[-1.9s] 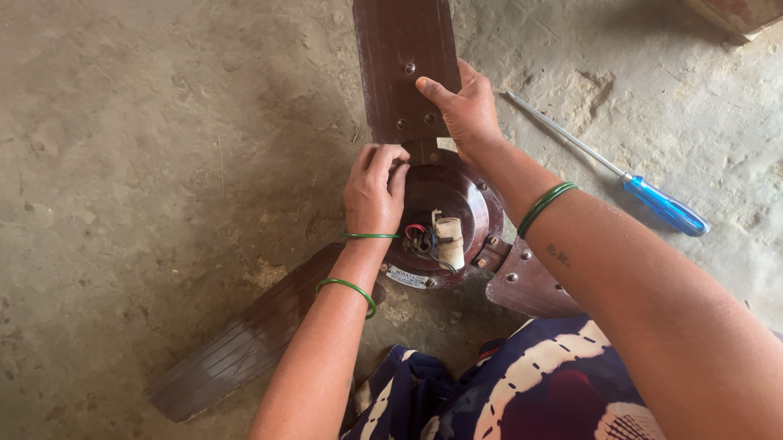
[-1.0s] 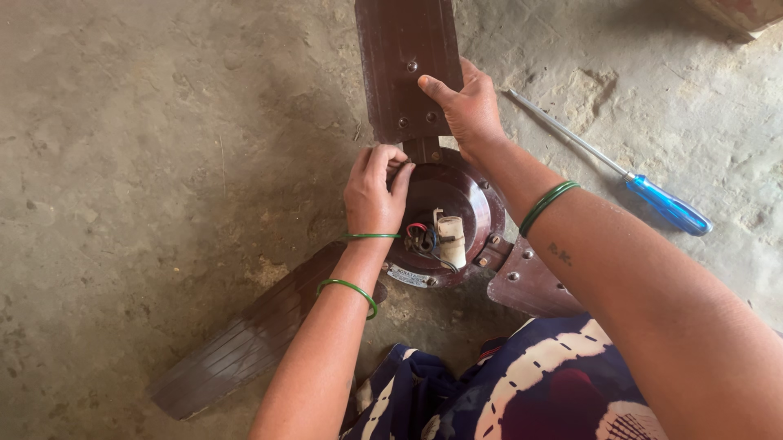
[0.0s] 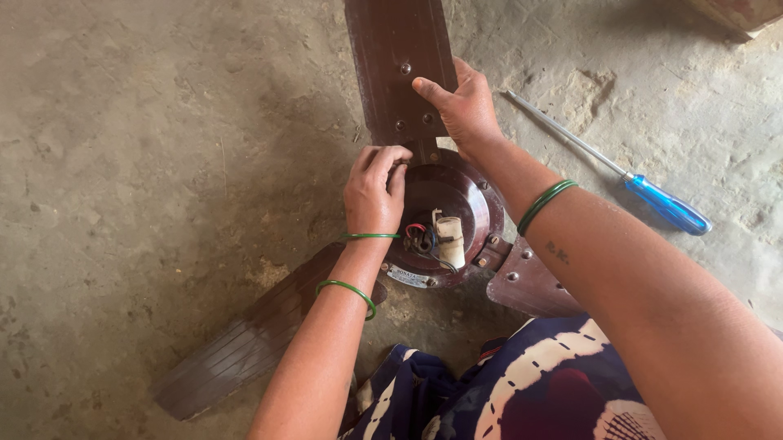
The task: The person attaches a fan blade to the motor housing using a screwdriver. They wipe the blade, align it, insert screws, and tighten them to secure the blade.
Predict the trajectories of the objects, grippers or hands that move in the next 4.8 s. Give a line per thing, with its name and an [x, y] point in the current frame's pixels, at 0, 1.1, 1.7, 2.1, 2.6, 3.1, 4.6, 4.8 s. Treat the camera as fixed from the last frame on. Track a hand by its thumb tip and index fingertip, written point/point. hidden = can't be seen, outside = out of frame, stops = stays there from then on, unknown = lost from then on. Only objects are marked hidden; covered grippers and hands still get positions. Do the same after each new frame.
brown fan blade: [400, 68] [410, 67] [412, 68] stops

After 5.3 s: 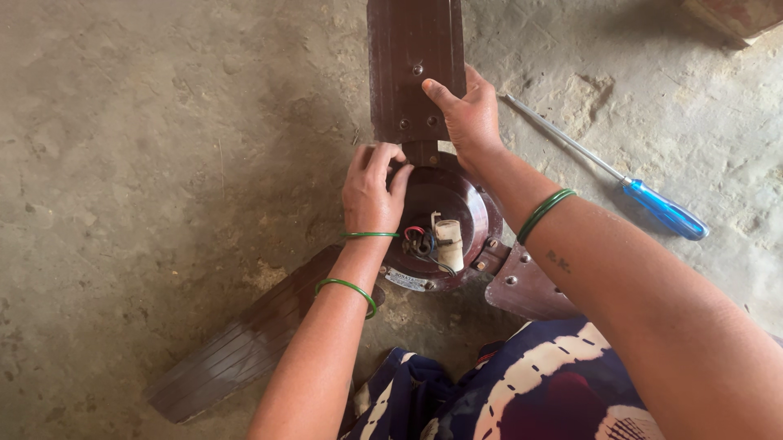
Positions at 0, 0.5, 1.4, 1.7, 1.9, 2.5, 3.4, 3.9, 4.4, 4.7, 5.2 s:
left hand: [409, 168]/[398, 156] [406, 168]/[400, 154] [407, 169]/[404, 156] [411, 168]/[402, 155] [408, 168]/[402, 152] [411, 168]/[401, 156] [414, 167]/[402, 154] [413, 168]/[402, 155] [414, 170]/[397, 140] [411, 171]/[394, 142] [404, 178]/[388, 150]
right hand: [426, 84]/[431, 66] [427, 84]/[431, 66] [426, 84]/[432, 65] [426, 85]/[433, 65] [427, 84]/[434, 66] [425, 83]/[431, 64] [424, 83]/[432, 65] [425, 81]/[432, 62] [427, 84]/[432, 68] [429, 80]/[432, 72] [448, 93]/[445, 86]

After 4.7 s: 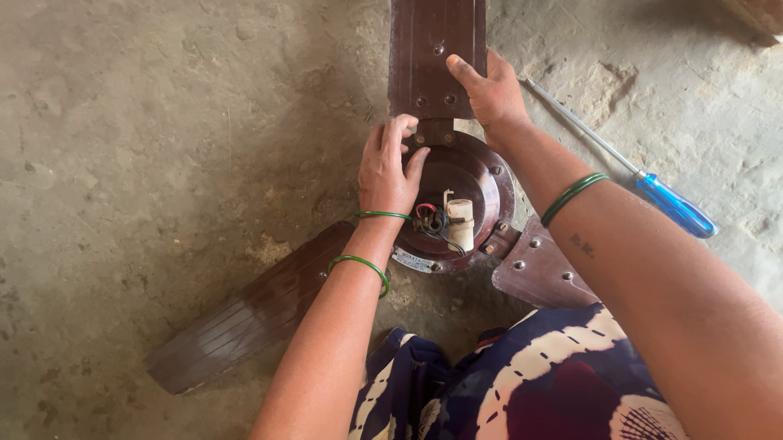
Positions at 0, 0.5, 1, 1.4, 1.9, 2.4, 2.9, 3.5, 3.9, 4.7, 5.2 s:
left hand: [427, 153]/[413, 121] [419, 159]/[406, 128] [418, 185]/[417, 147] [418, 179]/[418, 143] [408, 204]/[414, 142] unknown
right hand: [452, 61]/[454, 53] [471, 75]/[470, 66] [445, 138]/[441, 133] [452, 132]/[444, 122] [451, 132]/[444, 124] [450, 131]/[447, 125] [450, 131]/[451, 122] [444, 131]/[454, 116] [444, 139]/[442, 122] [442, 136]/[451, 123] [420, 133]/[415, 128]

